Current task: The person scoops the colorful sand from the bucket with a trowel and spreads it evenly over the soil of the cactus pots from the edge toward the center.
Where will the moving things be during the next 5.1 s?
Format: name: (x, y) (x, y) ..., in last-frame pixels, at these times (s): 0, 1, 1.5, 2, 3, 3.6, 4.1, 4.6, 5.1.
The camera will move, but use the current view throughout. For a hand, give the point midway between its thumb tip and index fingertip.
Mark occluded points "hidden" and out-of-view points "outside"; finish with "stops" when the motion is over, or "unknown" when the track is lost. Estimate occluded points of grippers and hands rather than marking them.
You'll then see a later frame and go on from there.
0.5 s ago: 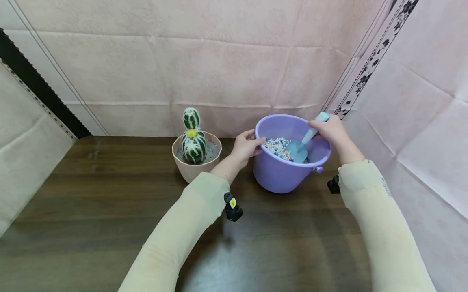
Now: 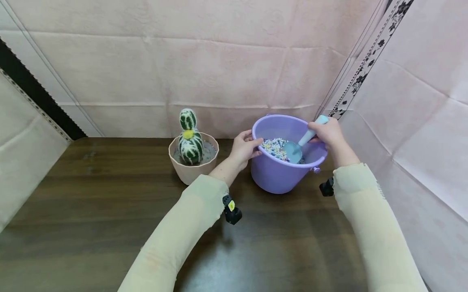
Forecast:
light blue trowel: (301, 143) (289, 133) (292, 132) (299, 131) (301, 126) (292, 124) (279, 120) (269, 119) (256, 120)
left hand: (256, 134) (256, 134) (256, 134) (256, 136) (226, 160) (197, 165) (172, 153) (165, 143) (170, 146)
right hand: (309, 126) (307, 121) (314, 118) (322, 119) (323, 116) (313, 113) (300, 110) (289, 110) (274, 109)

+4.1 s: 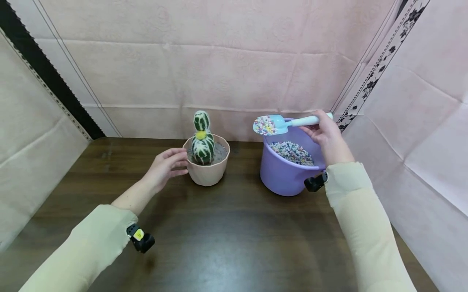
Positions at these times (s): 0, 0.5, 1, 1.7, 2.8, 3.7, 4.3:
light blue trowel: (289, 123) (279, 122) (266, 123) (254, 126) (248, 129) (245, 124) (238, 123)
left hand: (186, 152) (179, 143) (183, 147) stops
right hand: (309, 114) (299, 113) (284, 112) (273, 113) (267, 113) (260, 108) (248, 107)

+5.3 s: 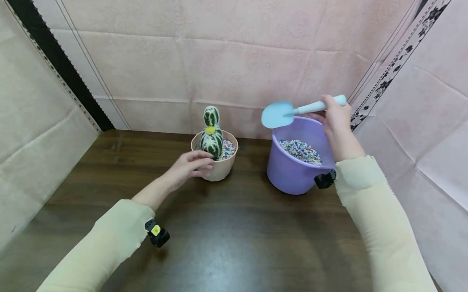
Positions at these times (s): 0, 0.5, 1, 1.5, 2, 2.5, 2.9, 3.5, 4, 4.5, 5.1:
light blue trowel: (298, 111) (328, 125) (320, 133) (312, 145) (306, 142) (308, 137) (313, 134) (322, 132) (323, 132) (317, 126) (296, 119)
left hand: (209, 157) (259, 153) unknown
right hand: (323, 97) (348, 111) (328, 122) (323, 130) (324, 126) (330, 125) (335, 123) (344, 122) (346, 122) (339, 117) (316, 111)

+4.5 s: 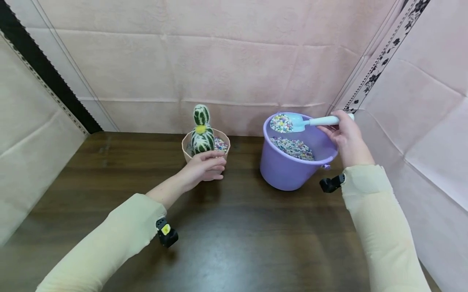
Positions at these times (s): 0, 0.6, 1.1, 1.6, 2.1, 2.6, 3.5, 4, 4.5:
light blue trowel: (308, 122) (286, 116) (272, 116) (271, 119) (270, 119) (267, 119) (257, 121) (252, 121) (250, 118)
left hand: (221, 157) (190, 152) (181, 145) (183, 142) (186, 144) (187, 142) (186, 137) stops
right hand: (329, 113) (307, 107) (293, 108) (291, 109) (291, 108) (285, 108) (275, 107) (270, 106) (267, 101)

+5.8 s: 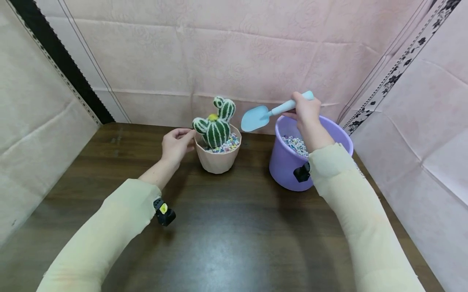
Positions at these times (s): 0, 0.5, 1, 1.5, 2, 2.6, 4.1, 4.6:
light blue trowel: (272, 113) (305, 106) (335, 110) (341, 128) (324, 143) (316, 144) (315, 130) (321, 127)
left hand: (193, 131) (222, 130) (262, 131) (273, 129) (278, 130) (278, 130) (277, 130) (265, 131)
right hand: (294, 97) (333, 93) (364, 95) (359, 114) (335, 128) (329, 127) (338, 120) (346, 118)

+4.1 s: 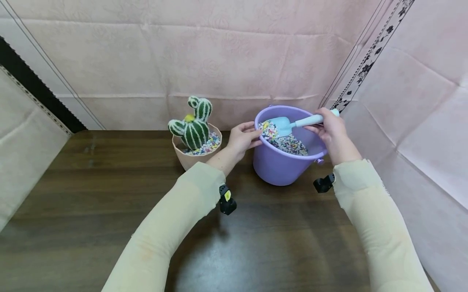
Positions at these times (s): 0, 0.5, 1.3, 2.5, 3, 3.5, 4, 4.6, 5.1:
light blue trowel: (294, 124) (300, 121) (304, 119) (306, 118) (303, 118) (290, 117) (271, 118) (258, 119) (251, 120)
left hand: (257, 126) (245, 129) (194, 142) (175, 140) (178, 138) stops
right hand: (316, 112) (323, 110) (326, 109) (329, 109) (324, 109) (310, 107) (292, 106) (277, 105) (268, 102)

